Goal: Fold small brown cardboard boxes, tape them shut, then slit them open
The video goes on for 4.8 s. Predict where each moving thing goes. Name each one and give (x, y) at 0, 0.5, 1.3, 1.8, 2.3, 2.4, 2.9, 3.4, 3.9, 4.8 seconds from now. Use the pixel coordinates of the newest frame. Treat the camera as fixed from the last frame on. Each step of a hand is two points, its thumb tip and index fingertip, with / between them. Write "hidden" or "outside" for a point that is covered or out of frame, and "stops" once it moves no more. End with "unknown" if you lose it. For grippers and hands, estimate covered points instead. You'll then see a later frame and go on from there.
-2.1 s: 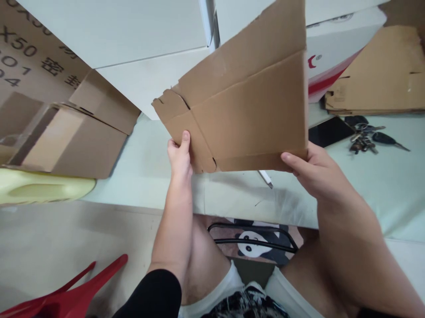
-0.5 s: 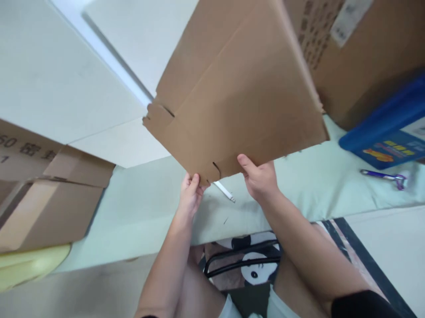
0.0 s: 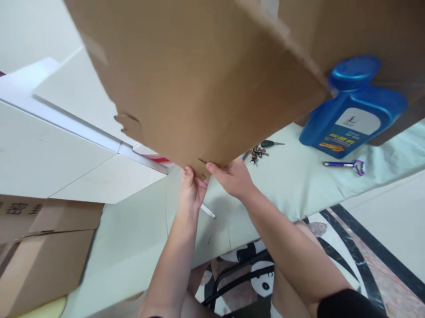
flattened brown cardboard box: (199, 75) (293, 66) (255, 85) (193, 144) stops
small brown cardboard box: (43, 269) (43, 269) (43, 269) (43, 269) (43, 269) (43, 269) (43, 269) (43, 269) (49, 275) (103, 251)
white utility knife: (207, 210) (207, 210) (207, 210) (207, 210) (207, 210) (207, 210) (204, 206) (139, 226) (32, 271) (105, 256)
left hand: (190, 164)/(196, 158) (211, 151)/(212, 151) (207, 159)/(212, 160) (207, 159)/(212, 160) (192, 164)/(196, 165) (180, 177)/(185, 179) (151, 228)/(157, 243) (108, 254)/(109, 267) (102, 265)/(101, 276) outside
right hand: (205, 163)/(207, 167) (247, 141)/(241, 149) (242, 138)/(247, 130) (237, 144)/(241, 126) (213, 165)/(209, 163) (210, 174)/(207, 172) (207, 214)/(208, 205) (146, 232)/(146, 232) (48, 264)/(28, 275) (109, 254)/(114, 250)

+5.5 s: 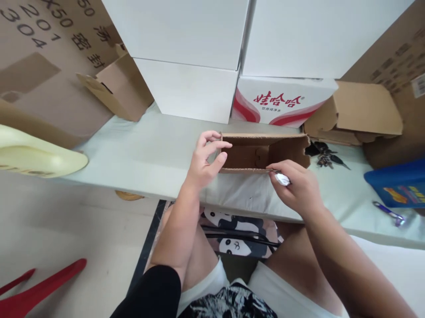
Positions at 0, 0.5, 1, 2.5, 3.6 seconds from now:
small brown cardboard box: (262, 154) (263, 158) (262, 158) (259, 159) (260, 163)
white utility knife: (282, 178) (290, 179) (288, 181) (312, 165) (301, 163)
left hand: (226, 151)/(230, 150) (229, 143)/(231, 148) (230, 146)/(231, 147) (240, 156)/(235, 145) (236, 155)/(233, 156)
right hand: (273, 176)/(264, 173) (277, 178)/(269, 177) (275, 178)/(268, 176) (288, 174)/(284, 161) (279, 175)/(283, 164)

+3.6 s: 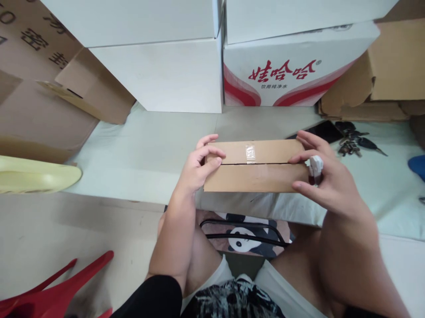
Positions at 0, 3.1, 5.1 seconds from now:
small brown cardboard box: (258, 165) (257, 175) (258, 172)
white utility knife: (315, 168) (319, 154) hidden
left hand: (225, 159)/(223, 159) (217, 149)/(212, 154) (254, 184)/(260, 178)
right hand: (283, 182)/(289, 164) (282, 160)/(286, 152) unknown

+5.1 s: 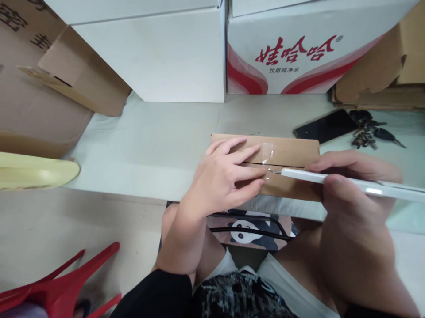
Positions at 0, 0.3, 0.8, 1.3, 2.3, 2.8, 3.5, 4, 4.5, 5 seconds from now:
white utility knife: hidden (351, 185) (349, 184) (351, 178) (342, 179) (343, 178) (346, 178) (356, 179) (381, 167) (312, 148)
left hand: (262, 180)/(268, 173) (262, 180)/(267, 174) (261, 178)/(262, 176) (255, 175)/(259, 174) (259, 185)/(270, 176) (263, 181)/(268, 178) (264, 180)/(267, 179) (263, 181)/(269, 178) (262, 180)/(268, 176) (261, 178)/(266, 174)

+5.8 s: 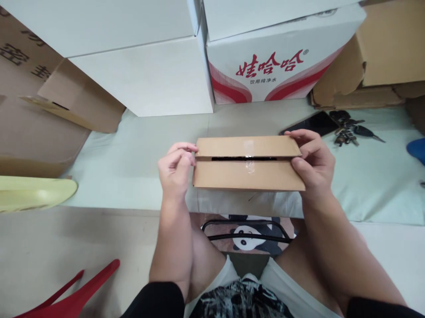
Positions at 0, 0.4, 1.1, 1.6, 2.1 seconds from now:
small brown cardboard box: (249, 162) (249, 166) (251, 180) (252, 177) (255, 175)
left hand: (189, 152)/(193, 168) (203, 161)/(213, 158) (209, 185)/(221, 181) (202, 181)/(215, 180) (204, 187)/(213, 183)
right hand: (291, 157)/(298, 158) (287, 163)/(272, 155) (287, 182)/(279, 141) (309, 177)/(278, 183) (325, 177)/(283, 183)

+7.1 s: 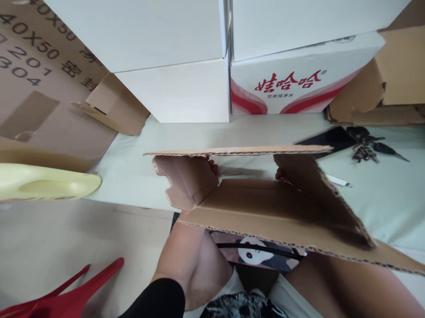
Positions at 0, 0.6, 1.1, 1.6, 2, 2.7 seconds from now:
small brown cardboard box: hidden (218, 207) (219, 200) (245, 139) outside outside

